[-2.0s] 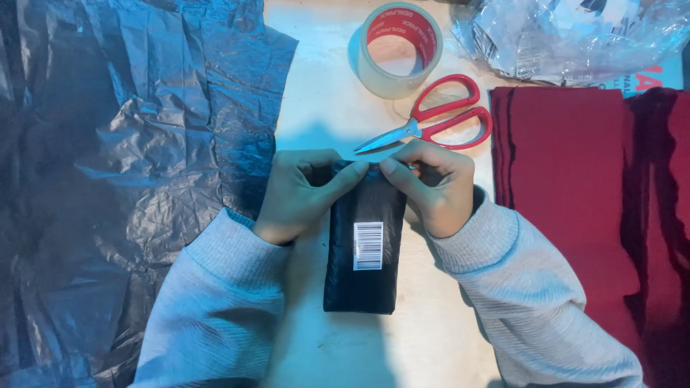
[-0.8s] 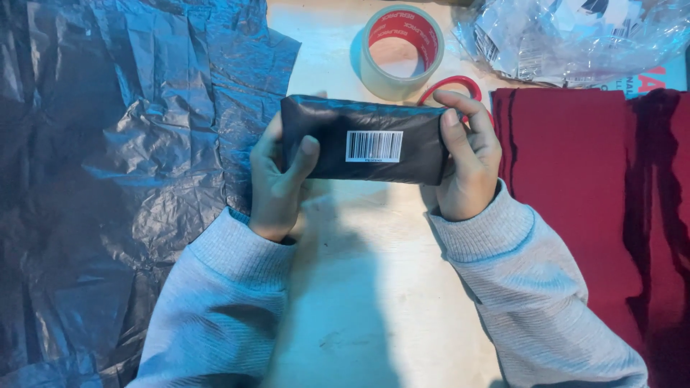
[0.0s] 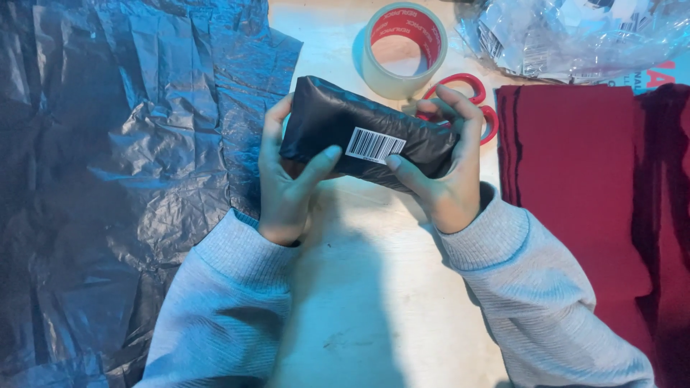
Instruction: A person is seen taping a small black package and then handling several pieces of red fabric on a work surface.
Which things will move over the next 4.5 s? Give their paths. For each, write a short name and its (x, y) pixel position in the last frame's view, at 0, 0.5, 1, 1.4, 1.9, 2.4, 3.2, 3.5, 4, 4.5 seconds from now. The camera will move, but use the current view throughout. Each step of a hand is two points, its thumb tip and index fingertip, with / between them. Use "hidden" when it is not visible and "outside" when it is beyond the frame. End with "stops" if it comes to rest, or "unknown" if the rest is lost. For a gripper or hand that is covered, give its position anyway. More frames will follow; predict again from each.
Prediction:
small black wrapped package: (369, 134) (372, 137) (371, 139) (371, 143) (372, 146) (370, 145) (346, 115) (366, 145) (367, 150) (365, 155)
left hand: (320, 144)/(288, 95) (367, 158)/(309, 93) (357, 155)/(312, 97) (365, 157)/(313, 118) (352, 149)/(311, 119) (351, 153)/(312, 106) (337, 151)/(283, 85) (359, 166)/(334, 100) (345, 161)/(340, 101) (348, 160)/(345, 113)
right hand: (383, 159)/(440, 90) (383, 155)/(460, 79) (390, 153)/(451, 86) (391, 152)/(450, 87) (400, 143)/(447, 95) (399, 151)/(442, 95) (410, 140)/(416, 105) (388, 158)/(377, 138) (389, 167)/(380, 143) (387, 168)/(377, 145)

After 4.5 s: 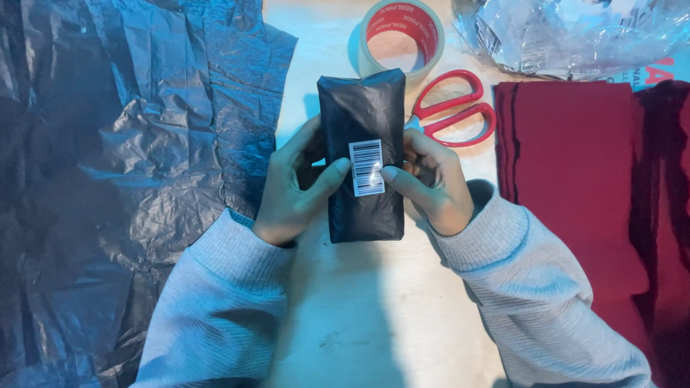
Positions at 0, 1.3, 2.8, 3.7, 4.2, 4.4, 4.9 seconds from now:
small black wrapped package: (364, 155) (333, 121) (343, 136) (358, 184) (375, 229) (379, 241) (379, 241)
clear tape roll with red core: (401, 44) (401, 44) (401, 44) (401, 44) (399, 41) (388, 62) (398, 116)
left hand: (347, 161)/(344, 112) (341, 151)/(300, 95) (338, 148)/(334, 108) (337, 144)/(318, 90) (371, 167)/(352, 155) (343, 145)/(337, 116) (385, 132)/(379, 104)
right hand: (387, 168)/(376, 145) (397, 159)/(405, 98) (383, 192)/(403, 131) (395, 154)/(389, 136) (411, 113)/(390, 56) (387, 118)/(399, 107) (376, 160)/(393, 139)

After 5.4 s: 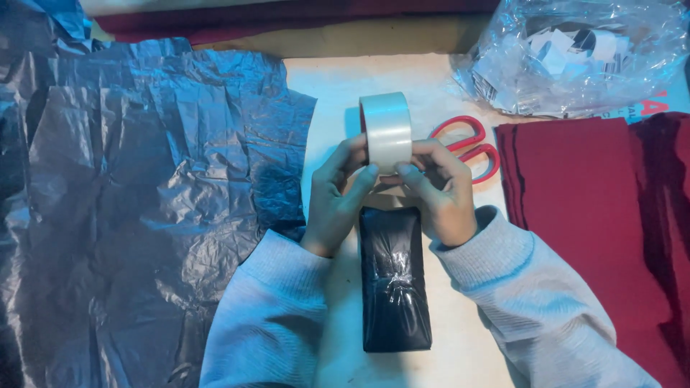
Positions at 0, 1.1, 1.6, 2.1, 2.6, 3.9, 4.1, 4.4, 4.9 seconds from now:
clear tape roll with red core: (386, 136) (392, 163) stops
left hand: (378, 164)/(380, 136) (379, 175)/(389, 159) (377, 176)/(391, 164) (391, 185)/(397, 162) (394, 192)/(395, 169) (392, 186)/(394, 166) (390, 187)/(394, 165) (384, 191)/(390, 171) (382, 185)/(393, 166)
right hand: (401, 162)/(398, 150) (406, 184)/(401, 177) (416, 179)/(403, 179) (411, 184)/(403, 183) (414, 178)/(404, 189) (414, 172)/(424, 165) (411, 173)/(422, 169) (413, 176)/(413, 180) (401, 183)/(424, 173)

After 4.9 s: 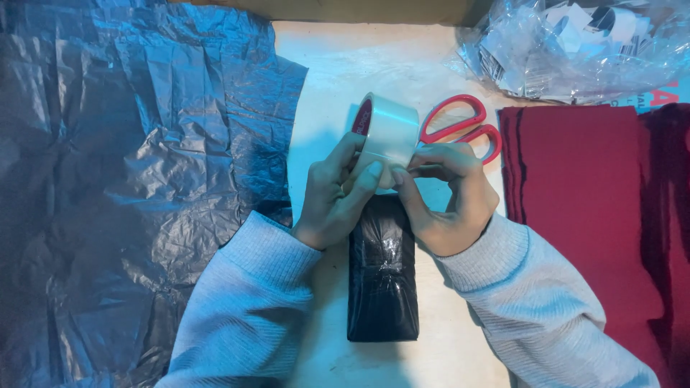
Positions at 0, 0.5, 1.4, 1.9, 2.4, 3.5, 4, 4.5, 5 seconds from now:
left hand: (376, 165)/(389, 144) (357, 165)/(387, 147) (351, 169)/(388, 156) (352, 164)/(382, 156) (348, 170)/(378, 165) (396, 180)/(401, 160) (396, 190)/(404, 168) (397, 185)/(399, 157) (394, 181)/(406, 157)
right hand: (398, 163)/(424, 152) (401, 167)/(426, 150) (406, 164)/(429, 149) (406, 167)/(428, 151) (401, 168)/(424, 153) (401, 165)/(405, 170) (421, 168)/(420, 168) (407, 161)/(414, 159) (418, 158)/(421, 159)

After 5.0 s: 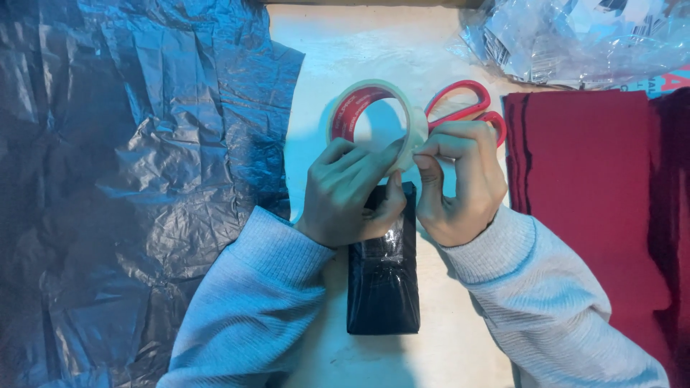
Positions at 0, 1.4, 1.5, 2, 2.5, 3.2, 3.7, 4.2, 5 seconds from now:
clear tape roll with red core: (377, 128) (372, 129) (372, 130) (374, 133) (369, 127) (374, 131) (376, 142) (373, 132) (396, 108)
left hand: (395, 172)/(408, 146) (391, 164)/(397, 138) (389, 168)/(397, 138) (387, 172)/(393, 150) (382, 163)/(387, 135) (391, 171)/(397, 144) (390, 178)/(400, 159) (376, 167)/(381, 140) (381, 155)/(401, 140)
right hand: (421, 147)/(424, 148) (399, 150)/(412, 143) (407, 146)/(415, 144) (416, 150)/(419, 153) (401, 147)/(409, 138) (413, 141)/(418, 138) (429, 151)/(425, 161) (396, 165)/(418, 138) (442, 142)/(434, 151)

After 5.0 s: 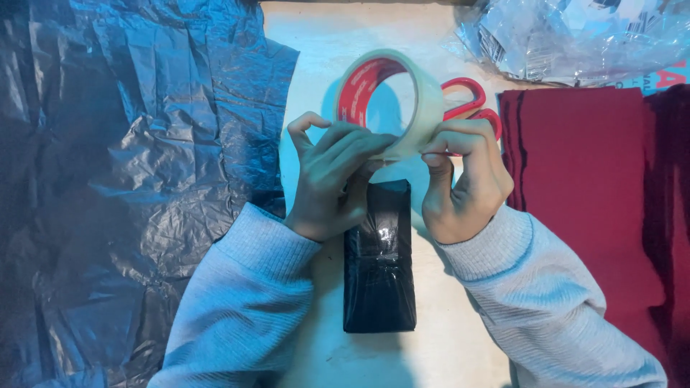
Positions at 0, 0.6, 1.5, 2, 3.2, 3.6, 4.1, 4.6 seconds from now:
clear tape roll with red core: (389, 106) (380, 133) (382, 138) (382, 151) (383, 146) (378, 146) (375, 147) (372, 148)
red-handled scissors: (453, 115) (453, 115) (453, 115) (453, 115) (453, 115) (435, 134) (520, 107) (541, 89)
left hand: (375, 153)/(395, 138) (397, 172)/(361, 117) (406, 166)/(406, 153) (418, 179)/(399, 127) (410, 175)/(401, 122) (406, 172)/(397, 111) (399, 172)/(390, 109) (398, 170)/(388, 105)
right hand: (436, 139)/(428, 149) (426, 152)/(418, 146) (445, 162)/(424, 167) (438, 120)/(426, 132) (434, 100)/(418, 82) (447, 149)/(432, 112) (556, 131)/(538, 89) (485, 146)/(558, 79)

